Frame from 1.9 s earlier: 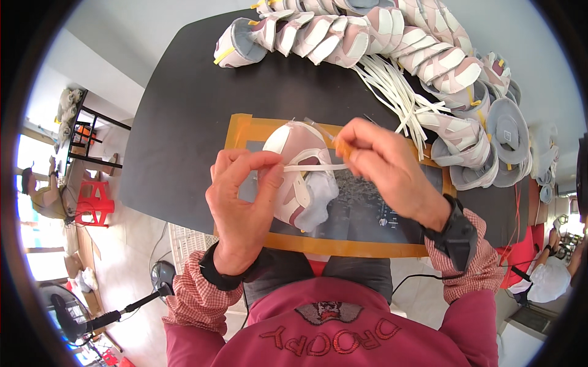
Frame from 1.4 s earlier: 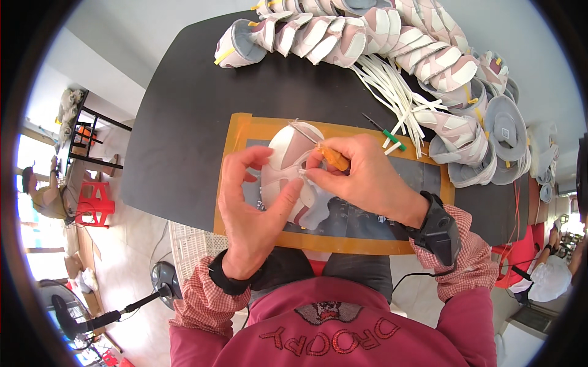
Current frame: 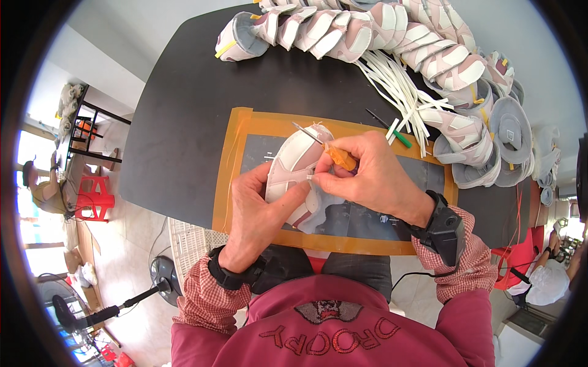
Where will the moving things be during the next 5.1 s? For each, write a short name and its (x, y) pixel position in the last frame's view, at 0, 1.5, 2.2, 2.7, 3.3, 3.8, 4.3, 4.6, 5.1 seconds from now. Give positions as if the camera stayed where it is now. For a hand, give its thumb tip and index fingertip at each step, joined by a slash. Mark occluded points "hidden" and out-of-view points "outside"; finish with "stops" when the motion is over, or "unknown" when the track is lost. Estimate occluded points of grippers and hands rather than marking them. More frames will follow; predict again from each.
pink and white shoe upper: (296, 171) (289, 169) (292, 169) (294, 169) (297, 173) (340, 175) (338, 171) (332, 172) (331, 164)
flat white strap: (390, 134) (350, 158) (351, 157) (352, 157) (355, 156) (376, 143) (368, 138) (365, 145) (369, 148)
awl with orange and purple handle: (339, 157) (341, 191) (344, 190) (341, 188) (345, 185) (365, 199) (381, 201) (372, 204) (365, 190)
left hand: (306, 185)/(303, 171) (289, 177)/(288, 164) unknown
right hand: (323, 178)/(331, 175) (337, 204)/(350, 199) (339, 202)/(348, 200) (337, 198)/(344, 195) (339, 197)/(346, 194) (361, 210)/(356, 205) (364, 213)/(363, 199) (353, 213)/(356, 199) (355, 201)/(345, 190)

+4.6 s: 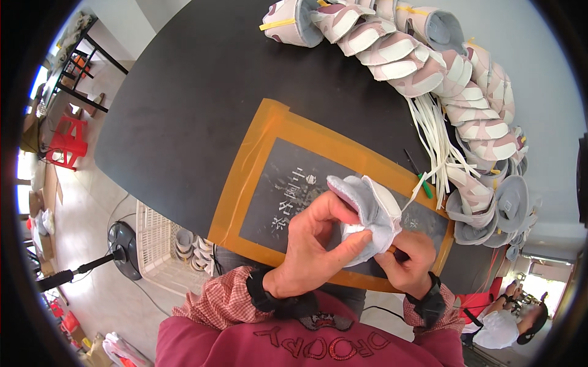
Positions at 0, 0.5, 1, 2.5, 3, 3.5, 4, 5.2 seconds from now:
pink and white shoe upper: (369, 213) (371, 205) (350, 202) (325, 189) (326, 190) (330, 191) (343, 201) (370, 211)
flat white strap: (412, 197) (415, 203) (401, 218) (380, 214) (381, 215) (384, 210) (394, 215) (406, 212)
awl with orange and purple handle: (391, 249) (389, 234) (365, 230) (368, 233) (369, 231) (369, 229) (368, 223) (392, 240)
left hand: (367, 237)/(359, 221) (369, 247)/(362, 218) (346, 222)/(345, 206) (327, 202)/(328, 187) (328, 203)/(331, 188) (331, 204)/(332, 189) (325, 203)/(332, 192) (367, 228)/(365, 225)
right hand: (371, 253)/(377, 239) (378, 243)/(369, 228) (369, 242)/(364, 221) (368, 243)/(364, 224) (369, 242)/(366, 222) (372, 238)/(367, 222) (371, 234)/(367, 218) (378, 243)/(376, 236)

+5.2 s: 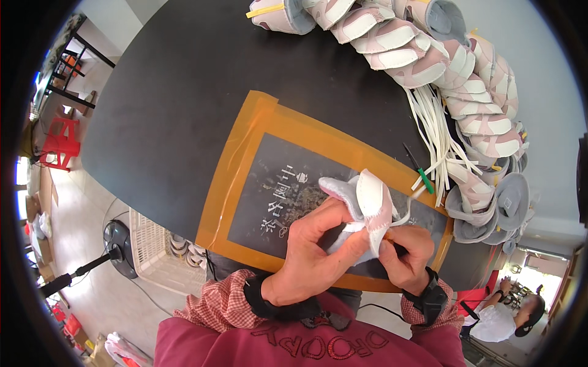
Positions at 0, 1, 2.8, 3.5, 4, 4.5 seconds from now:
pink and white shoe upper: (367, 211) (366, 208) (314, 188) (295, 180) (296, 180) (294, 191)
flat white strap: (406, 213) (409, 192) (410, 211) (355, 224) (322, 193) (321, 200)
awl with orange and purple handle: (390, 241) hidden (368, 223) (396, 177) (358, 198) (346, 199)
left hand: (363, 230)/(361, 226) (376, 242)/(372, 225) (330, 218)/(332, 202) (305, 186)/(311, 174) (313, 186)/(313, 169) (294, 191)/(306, 170)
right hand: (375, 244)/(373, 237) (377, 246)/(367, 232) (372, 234)/(356, 238) (392, 183)/(394, 173) (336, 207)/(343, 184) (341, 210)/(338, 193)

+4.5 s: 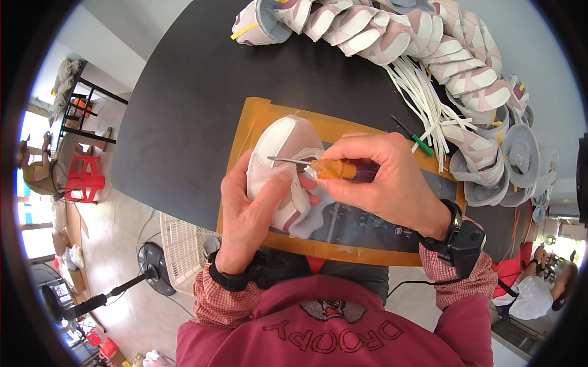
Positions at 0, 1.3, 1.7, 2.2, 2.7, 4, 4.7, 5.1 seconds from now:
pink and white shoe upper: (287, 169) (301, 168) (293, 165) stops
flat white strap: (311, 172) (378, 175) (375, 131) (386, 126) (349, 126) (314, 178) (362, 173) (360, 174)
awl with orange and purple handle: (333, 169) (393, 94) (417, 144) (405, 133) (370, 130) (343, 171) (349, 191) (350, 192)
left hand: (285, 167)/(296, 151) (300, 169)/(306, 159) (282, 161)/(290, 152) (279, 163)/(288, 156) (280, 174)/(285, 152) (294, 181)/(297, 162) (294, 179)/(292, 157) (293, 180)/(291, 157)
right hand: (328, 178)/(325, 165) (365, 123)/(357, 123) (408, 145)/(406, 149) (396, 140)/(399, 139) (359, 138)/(358, 135) (331, 183)/(334, 168) (348, 201)/(359, 208) unknown

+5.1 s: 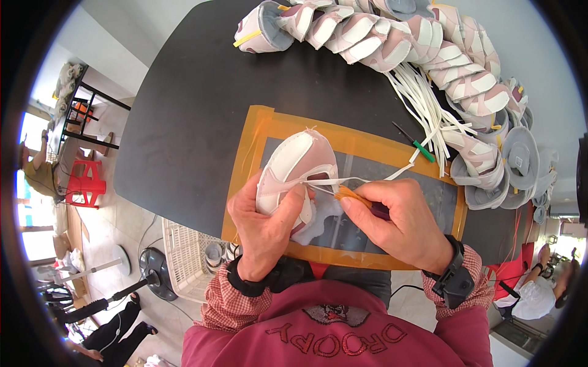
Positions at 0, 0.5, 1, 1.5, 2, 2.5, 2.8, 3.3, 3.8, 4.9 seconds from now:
pink and white shoe upper: (296, 176) (300, 182) (328, 181) (347, 183) (338, 179) (341, 181) (344, 175) (320, 172) (296, 172) (300, 168)
flat white strap: (362, 181) (382, 183) (387, 179) (388, 169) (377, 165) (374, 157) (382, 154) (381, 167) (369, 161) (348, 147)
awl with orange and purple handle: (352, 199) (353, 200) (360, 208) (382, 214) (377, 213) (377, 205) (377, 200) (344, 194) (358, 212) (349, 199)
left hand: (297, 188)/(294, 165) (258, 174)/(290, 168) (320, 198)/(319, 190) (345, 209)/(339, 198) (337, 206)/(329, 192) (342, 210)/(337, 194) (342, 213)/(337, 191) (324, 194)/(317, 182) (285, 177)/(283, 169) (302, 182)/(299, 165)

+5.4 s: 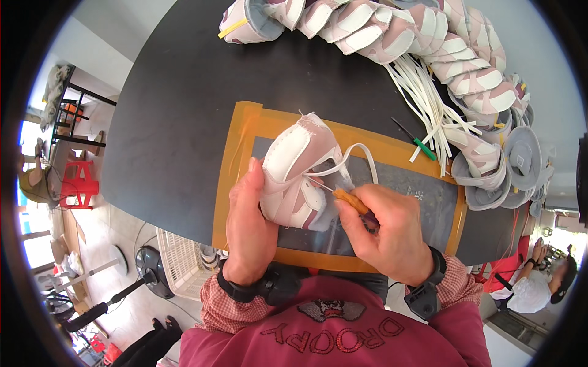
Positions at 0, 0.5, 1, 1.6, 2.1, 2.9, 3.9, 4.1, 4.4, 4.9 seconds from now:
pink and white shoe upper: (300, 172) (338, 177) (339, 178) (335, 176) (331, 190) (327, 204) (316, 197) (322, 204) (309, 207) (313, 207)
flat white strap: (356, 145) (385, 164) (376, 163) hidden hidden (366, 161) (370, 159) (378, 163) (370, 158) (364, 160)
awl with orange and purple handle: (350, 200) (368, 210) (377, 220) (373, 222) (369, 223) (355, 232) (338, 231) (338, 236) (361, 237) (350, 218)
left hand: (255, 163)/(286, 147) (326, 199)/(324, 183) (332, 201)/(332, 183) (333, 205)/(333, 191) (330, 214)/(333, 209) (315, 214)/(325, 203) (318, 225)/(317, 202) (314, 226)/(318, 207) (301, 222)/(313, 194) (276, 200)/(294, 186)
right hand: (341, 209)/(357, 209) (353, 218)/(361, 218) (352, 219)/(358, 209) (339, 214)/(343, 203) (349, 233)/(351, 212) (346, 243)/(347, 224) (336, 243)/(340, 227) (346, 246)/(339, 230) (365, 248)/(364, 236) (333, 229)/(331, 213)

